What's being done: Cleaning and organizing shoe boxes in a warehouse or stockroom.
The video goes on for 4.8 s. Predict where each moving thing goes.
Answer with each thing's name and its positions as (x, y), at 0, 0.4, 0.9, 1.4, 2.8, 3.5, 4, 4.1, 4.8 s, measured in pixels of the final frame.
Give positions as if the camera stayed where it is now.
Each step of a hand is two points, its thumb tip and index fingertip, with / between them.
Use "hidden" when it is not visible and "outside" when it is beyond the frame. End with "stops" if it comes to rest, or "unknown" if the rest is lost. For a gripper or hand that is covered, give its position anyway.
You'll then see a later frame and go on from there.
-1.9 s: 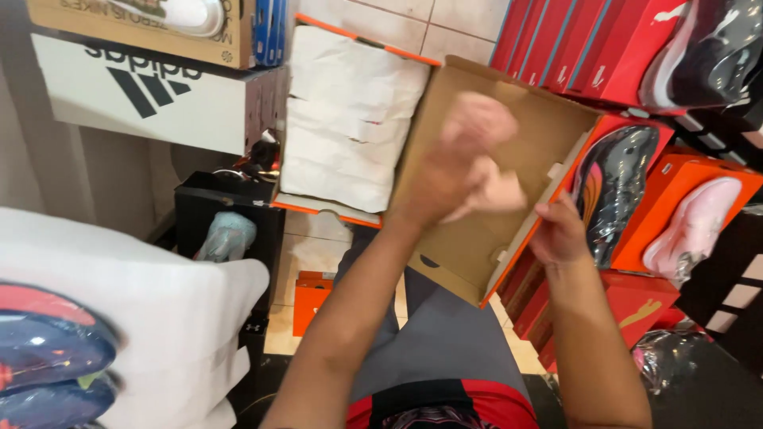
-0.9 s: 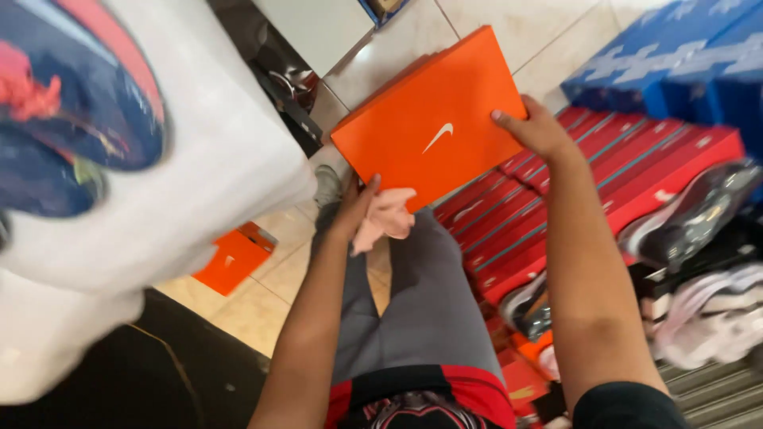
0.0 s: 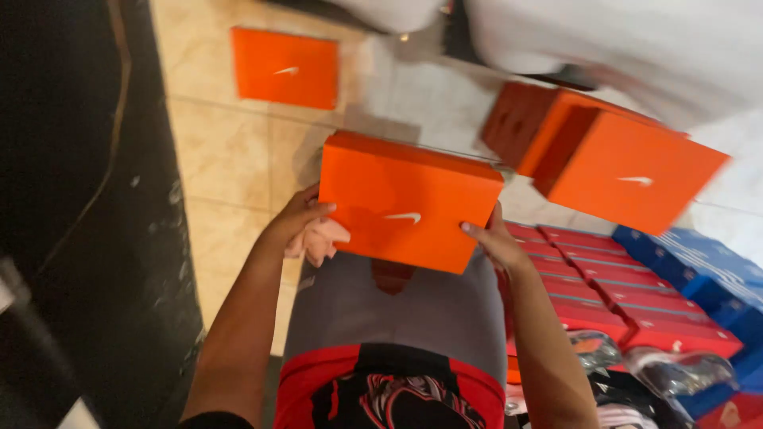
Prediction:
pink cloth: (317, 238) (191, 196) (247, 113) (281, 138) (284, 125) (300, 126) (296, 120) stops
orange Nike shoe box: (408, 205) (304, 140) (302, 84) (318, 91) (307, 82) (291, 76) (269, 62) (268, 61) (263, 68)
left hand: (340, 207)/(342, 183) (173, 156)/(191, 146) (223, 95)/(223, 91) (257, 123)/(257, 119) (277, 112)/(262, 110) (295, 119)/(286, 109) (296, 106)/(292, 104) (296, 108)/(296, 102) (293, 109)/(285, 100)
right hand: (452, 225)/(472, 197) (328, 149)/(345, 136) (315, 82)/(322, 76) (311, 78)/(320, 75) (306, 80)/(320, 72) (303, 88)/(322, 79) (303, 98)/(323, 79) (304, 96)/(323, 77) (298, 105)/(321, 85)

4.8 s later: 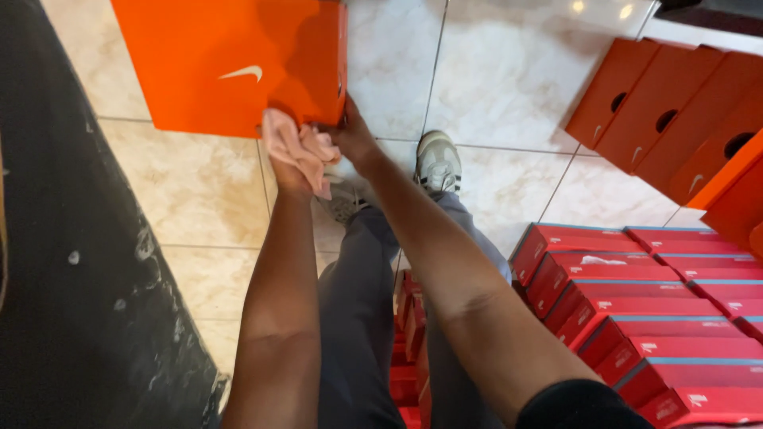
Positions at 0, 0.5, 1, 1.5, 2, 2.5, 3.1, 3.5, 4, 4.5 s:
pink cloth: (299, 148) (346, 218) (514, 275) (641, 277) outside outside outside outside outside outside
orange Nike shoe box: (238, 64) (238, 47) (238, 47) (238, 47) (238, 47) (238, 47) hidden hidden hidden hidden
left hand: (298, 130)/(284, 117) (309, 193)/(331, 184) (511, 247)/(516, 247) outside outside outside outside outside outside outside
right hand: (308, 126)/(336, 85) (393, 191)/(384, 184) (548, 288)/(503, 245) (672, 222)/(654, 208) outside outside/(759, 271) outside outside outside outside

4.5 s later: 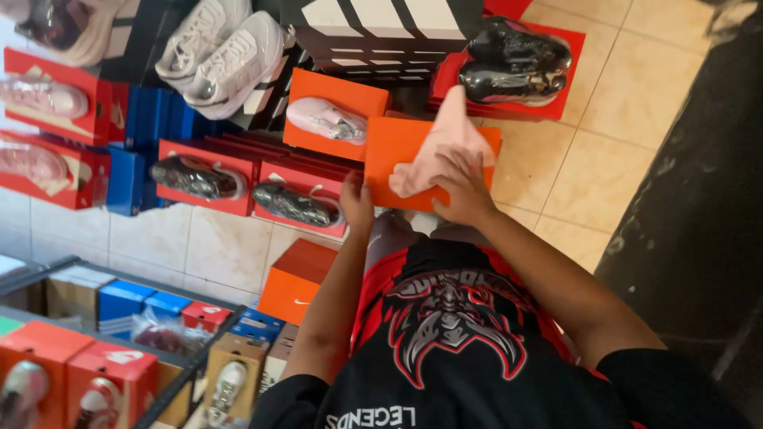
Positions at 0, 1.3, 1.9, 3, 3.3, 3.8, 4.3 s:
pink cloth: (444, 145) (458, 134) (417, 132) (418, 130) (449, 137) (404, 127) (417, 118)
orange Nike shoe box: (429, 164) (429, 173) (440, 176) (433, 177) (432, 171) (435, 173) (439, 167)
left hand: (366, 182)/(353, 173) (372, 148)/(367, 128) (384, 138)/(377, 125) (381, 134)/(373, 142) (382, 128)/(375, 138) (384, 129)/(377, 139) (381, 130)/(375, 126)
right hand: (435, 197)/(434, 178) (431, 153)/(445, 123) (404, 126)/(416, 108) (410, 133)/(400, 111) (445, 141)/(435, 116) (402, 132)/(395, 109) (400, 131)/(405, 94)

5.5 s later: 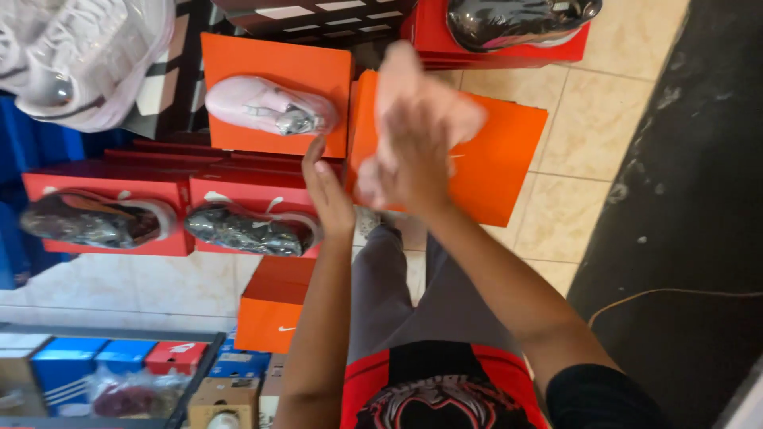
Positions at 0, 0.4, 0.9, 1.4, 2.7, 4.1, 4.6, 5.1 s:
pink cloth: (411, 119) (500, 113) (508, 105) (509, 159) (505, 191) (381, 179) (380, 181) (461, 173)
orange Nike shoe box: (451, 153) (440, 144) (437, 146) (431, 144) (437, 135) (438, 133) (446, 133) (445, 131)
left hand: (316, 165)/(321, 142) (373, 145)/(357, 111) (371, 143)/(355, 110) (362, 146)/(348, 116) (369, 143)/(351, 114) (369, 146)/(338, 114) (376, 158)/(347, 113) (380, 151)/(356, 119)
right hand: (377, 164)/(398, 115) (459, 135)/(498, 96) (471, 123)/(507, 87) (502, 141)/(527, 113) (531, 192)/(502, 166) (392, 188)/(403, 159) (436, 198)/(413, 158) (491, 201)/(477, 154)

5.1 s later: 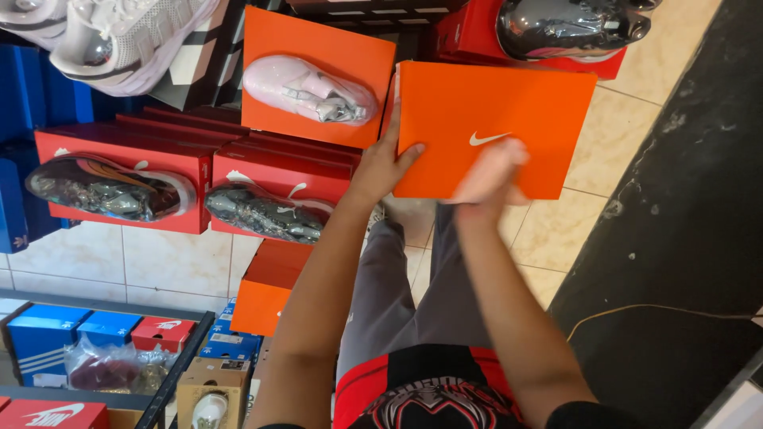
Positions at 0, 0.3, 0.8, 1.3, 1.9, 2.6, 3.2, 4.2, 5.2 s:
pink cloth: (491, 174) (404, 225) (493, 110) (404, 101) (407, 141) (380, 110) (377, 102) (403, 124) (443, 97)
left hand: (424, 145)/(400, 109) (423, 146)/(398, 108) (434, 153)/(403, 120) (455, 109)/(419, 82) (406, 110)/(414, 85) (399, 66)/(396, 46) (392, 77)/(395, 48) (424, 119)/(415, 116) (417, 142)/(394, 130)
right hand: (519, 205)/(510, 157) (402, 219)/(385, 206) (466, 182)/(480, 128) (516, 140)/(529, 78) (497, 122)/(516, 54) (497, 120)/(520, 54) (496, 122)/(520, 54) (492, 118)/(517, 53) (435, 98)/(424, 63)

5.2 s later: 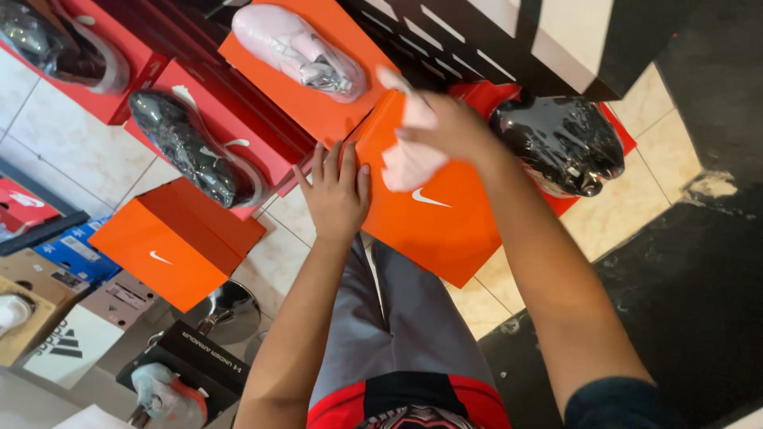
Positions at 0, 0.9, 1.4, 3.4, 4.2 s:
pink cloth: (411, 143) (418, 141) (434, 143) (396, 167) (395, 119)
left hand: (366, 166)/(353, 143) (366, 162)/(364, 134) (363, 161)/(361, 134) (365, 222)/(378, 213) (384, 121)/(385, 119)
right hand: (403, 139)/(412, 104) (412, 142)/(413, 107) (424, 151)/(424, 120) (404, 208)/(403, 186) (454, 157)/(472, 145)

